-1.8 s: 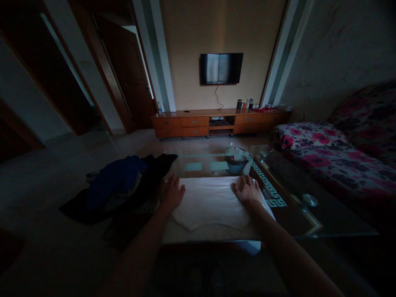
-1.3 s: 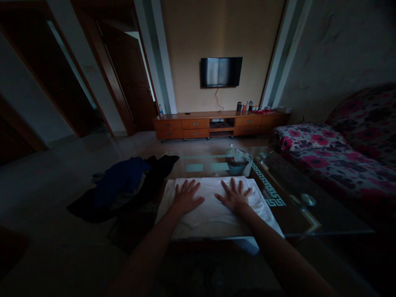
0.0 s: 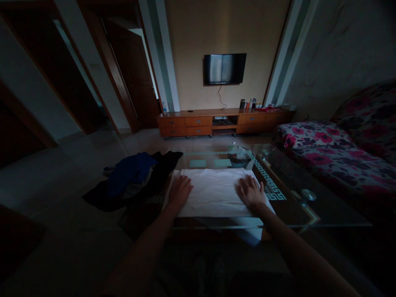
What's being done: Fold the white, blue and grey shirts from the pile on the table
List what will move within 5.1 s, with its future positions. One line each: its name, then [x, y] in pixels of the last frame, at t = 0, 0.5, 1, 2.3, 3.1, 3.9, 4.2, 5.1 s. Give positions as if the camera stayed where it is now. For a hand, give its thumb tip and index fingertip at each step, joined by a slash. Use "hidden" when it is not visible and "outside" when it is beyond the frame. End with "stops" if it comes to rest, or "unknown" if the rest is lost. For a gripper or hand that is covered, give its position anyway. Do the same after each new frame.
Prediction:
white shirt: [215, 193] [216, 195] [215, 196] [215, 196] [225, 197] [231, 199] [230, 197] [237, 199]
left hand: [192, 187]/[192, 181] [200, 201]/[194, 188] [182, 210]/[180, 197] [176, 200]/[176, 196] [188, 194]/[188, 190] [178, 190]/[180, 186] [184, 192]/[185, 188] unknown
right hand: [239, 187]/[242, 179] [233, 195]/[236, 186] [253, 205]/[261, 194] [238, 201]/[239, 195] [192, 193]/[192, 180] [192, 194]/[185, 183] [230, 184]/[220, 171] [247, 189]/[252, 192]

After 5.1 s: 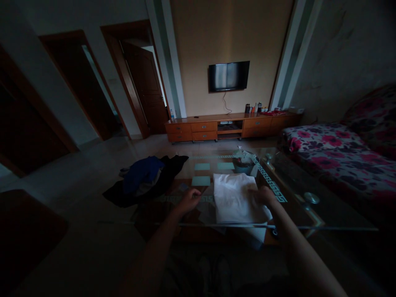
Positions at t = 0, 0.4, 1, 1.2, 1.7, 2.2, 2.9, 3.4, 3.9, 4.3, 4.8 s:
white shirt: [238, 199] [231, 201] [228, 212] [222, 212] [219, 221] [219, 225] [219, 227] [220, 224] stops
right hand: [247, 190]/[252, 193] [238, 187]/[240, 184] [232, 191]/[230, 186] [231, 189]/[228, 179] [220, 205]/[218, 196] [219, 208]/[218, 205] [217, 203]/[217, 200] [222, 208]/[220, 185] [226, 197]/[226, 196] [226, 200]/[228, 203] [227, 202]/[230, 201]

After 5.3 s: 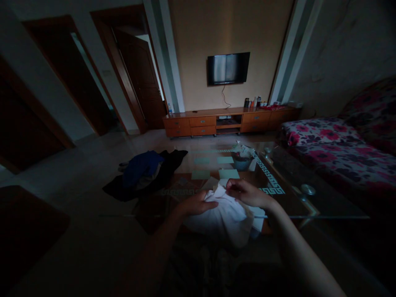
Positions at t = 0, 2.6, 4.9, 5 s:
white shirt: [222, 216] [216, 183] [216, 189] [216, 190]
left hand: [218, 206]/[215, 196] [195, 189]/[193, 192] [196, 196]/[192, 195] [194, 195]/[190, 194]
right hand: [225, 193]/[229, 195] [242, 191]/[244, 194] [242, 194]/[245, 189] unknown

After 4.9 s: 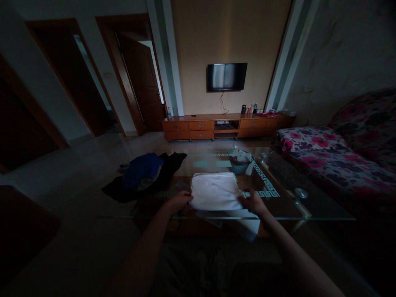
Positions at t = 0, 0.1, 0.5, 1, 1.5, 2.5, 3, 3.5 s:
white shirt: [215, 191] [215, 192] [215, 192] [215, 192] [215, 192] [219, 199] [217, 194] [215, 192]
left hand: [196, 197]/[191, 197] [194, 196]/[190, 196] [195, 199]/[190, 198] [195, 201]/[191, 200] [195, 203]/[192, 200] [206, 195]/[208, 194] [203, 198]/[204, 188] [203, 220]/[206, 196]

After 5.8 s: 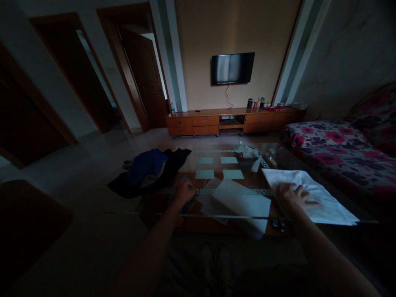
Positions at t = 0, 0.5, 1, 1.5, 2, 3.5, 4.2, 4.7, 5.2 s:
blue printed T-shirt: [147, 166] [147, 166] [147, 166] [147, 166] [221, 201] [221, 205] [229, 215] [227, 208] [224, 210]
left hand: [191, 188]/[192, 188] [192, 188]/[193, 188] [181, 177]/[180, 171] [153, 173]/[150, 170] [205, 166]/[210, 166] [212, 181]/[216, 179] [229, 194]/[229, 191] [219, 189]/[207, 171] [205, 180]/[204, 176]

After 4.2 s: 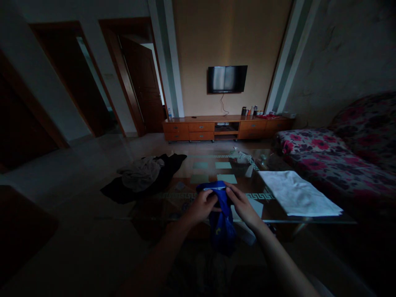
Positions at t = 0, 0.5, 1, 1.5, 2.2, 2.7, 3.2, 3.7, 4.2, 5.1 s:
blue printed T-shirt: [222, 216] [219, 210] [217, 212] [211, 216] [214, 240] [210, 232] [220, 228] [211, 216] [214, 217] [217, 182]
left hand: [222, 196]/[222, 194] [212, 192]/[202, 175] [199, 183]/[198, 180] [190, 176]/[193, 177] [176, 223]/[175, 216] [148, 187]/[155, 180] [135, 186]/[146, 182] [101, 147]/[117, 150] [86, 153]/[105, 146] [180, 143]/[172, 143]
right hand: [227, 189]/[222, 183] [223, 197]/[223, 193] [233, 190]/[241, 199] [233, 194]/[240, 196] [257, 237]/[250, 225] [291, 191]/[278, 188] [313, 161]/[298, 152] [338, 143]/[324, 136] [371, 136]/[349, 147] [251, 139]/[255, 140]

